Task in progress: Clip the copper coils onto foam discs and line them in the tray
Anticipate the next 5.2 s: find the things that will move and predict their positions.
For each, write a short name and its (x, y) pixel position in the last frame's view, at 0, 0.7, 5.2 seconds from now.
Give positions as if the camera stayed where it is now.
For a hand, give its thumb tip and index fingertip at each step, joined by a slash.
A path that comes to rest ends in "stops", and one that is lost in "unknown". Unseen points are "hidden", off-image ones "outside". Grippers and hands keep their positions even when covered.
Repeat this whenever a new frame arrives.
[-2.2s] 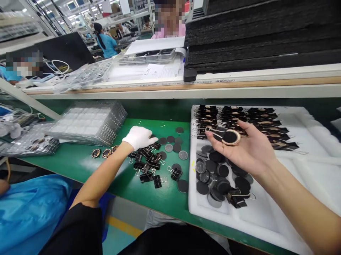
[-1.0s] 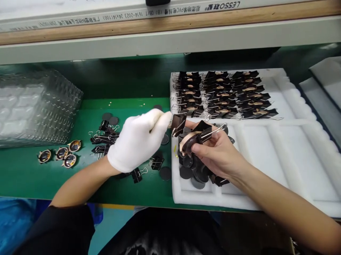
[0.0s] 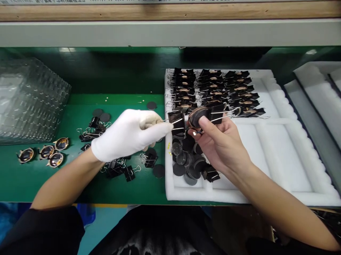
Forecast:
left hand: (166, 125)/(157, 137) (171, 119)/(171, 136) (66, 159)/(62, 157)
right hand: (196, 117)/(202, 114) (186, 129)/(202, 120) unknown

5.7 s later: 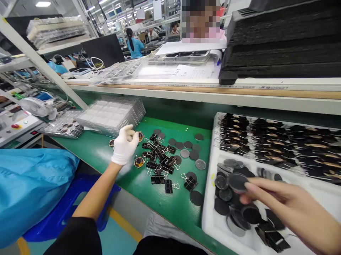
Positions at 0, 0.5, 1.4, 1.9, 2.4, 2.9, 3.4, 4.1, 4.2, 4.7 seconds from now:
copper ring: (129, 137) (214, 149) (224, 150) (224, 149) (228, 153) (223, 156) (235, 147) (262, 142) (257, 141) (230, 154)
dark foam disc: (238, 182) (227, 151) (226, 151) (227, 150) (231, 154) (225, 157) (237, 147) (265, 143) (260, 142) (231, 155)
black binder clip: hidden hidden hidden hidden (218, 150) (214, 154) (221, 148) (266, 150) (262, 147) (238, 162)
left hand: (136, 133)/(130, 127) (218, 136)/(217, 138) (198, 146)/(193, 148) (168, 136)/(161, 137) (211, 140)/(193, 156) (214, 165)/(190, 156) (209, 155)/(191, 152) (178, 130)/(161, 135) (166, 133)/(152, 133) (187, 129)/(172, 133)
right hand: (244, 181)/(242, 191) (236, 156)/(228, 151) (225, 150)/(222, 148) (228, 150)/(227, 148) (232, 153)/(227, 153) (226, 157)/(219, 154) (237, 145)/(237, 144) (262, 133)/(260, 140) (257, 132)/(258, 139) (226, 150)/(221, 152)

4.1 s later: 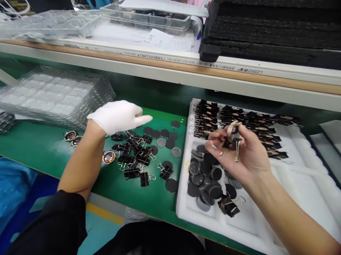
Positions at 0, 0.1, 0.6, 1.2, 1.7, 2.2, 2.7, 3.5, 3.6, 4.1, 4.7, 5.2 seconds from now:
copper ring: (233, 132) (228, 131) (204, 146) (201, 157) (209, 152) (215, 155) (215, 161) (207, 146) (207, 146) (205, 148) (312, 125) (295, 123)
dark foam disc: (236, 133) (231, 131) (205, 147) (201, 159) (210, 154) (215, 157) (216, 164) (207, 148) (208, 149) (206, 152) hidden hidden
black binder clip: (235, 140) (232, 137) (212, 154) (218, 154) (223, 153) (228, 156) (228, 161) (221, 149) (220, 149) (219, 151) (324, 127) (303, 126)
black binder clip: hidden hidden (167, 124) (191, 144) (191, 145) (199, 158) (200, 163) (193, 143) (193, 144) (191, 149) (293, 122) (279, 122)
left hand: (152, 120)/(133, 126) (140, 123)/(122, 124) (162, 119)/(145, 124) (187, 152)/(164, 145) (185, 151)/(165, 147) (195, 167)/(173, 161) (196, 172)/(175, 166) (198, 147)/(190, 151) (198, 150)/(189, 155) (193, 153)/(190, 145) (172, 156)/(181, 147) (175, 155)/(181, 146)
right hand: (235, 123)/(231, 130) (231, 122)/(229, 128) (201, 142)/(196, 144) (192, 159)/(191, 159) (201, 155)/(199, 155) (210, 163)/(205, 160) (210, 167)/(205, 166) (202, 153)/(202, 145) (200, 154)/(202, 146) (206, 154)/(203, 151) (309, 117)/(311, 113) (292, 121)/(295, 117)

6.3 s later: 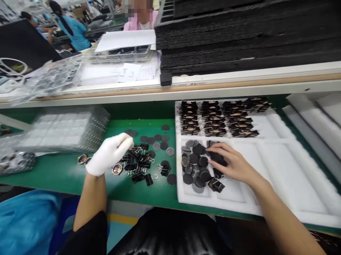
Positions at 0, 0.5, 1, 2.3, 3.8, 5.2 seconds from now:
copper ring: (107, 152) (107, 152) (106, 154) (162, 157) (186, 156) (167, 138)
dark foam disc: hidden hidden hidden (168, 158) (185, 158) (167, 139)
left hand: (131, 139)/(132, 147) (121, 172)/(103, 162) (108, 155)/(103, 149) (170, 163)/(163, 140) (180, 157)/(166, 153) (147, 124)/(140, 127)
right hand: (211, 159)/(206, 151) (224, 168)/(219, 160) (214, 179)/(208, 174) (173, 163)/(167, 153) (184, 159)/(183, 156) (162, 139)/(163, 134)

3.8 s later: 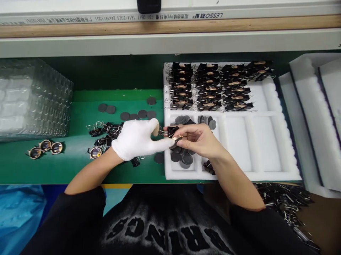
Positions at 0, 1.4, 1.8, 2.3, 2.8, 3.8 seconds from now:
copper ring: (176, 140) (152, 117) (137, 106) (137, 104) (131, 107) (128, 107)
dark foam disc: (175, 142) (153, 118) (138, 107) (137, 105) (132, 107) (131, 107)
black binder clip: (172, 132) hidden hidden hidden (138, 107) hidden
black binder clip: hidden hidden (123, 107) (123, 107) (125, 107) (117, 111)
left hand: (168, 140)/(152, 136) (125, 98)/(118, 102) (127, 83)/(126, 80) (117, 88)/(119, 77) (118, 87)/(120, 78) (126, 87)/(116, 109)
right hand: (174, 144)/(173, 139) (147, 118)/(147, 112) (131, 101)/(133, 103) (137, 111)/(132, 103) (131, 113)/(129, 105) (130, 115)/(124, 98)

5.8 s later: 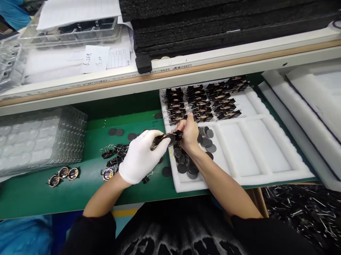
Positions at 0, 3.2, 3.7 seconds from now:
left hand: (166, 140)/(163, 136) (154, 183)/(163, 176) (101, 184)/(83, 182)
right hand: (196, 109)/(179, 130) (240, 89)/(240, 83) unknown

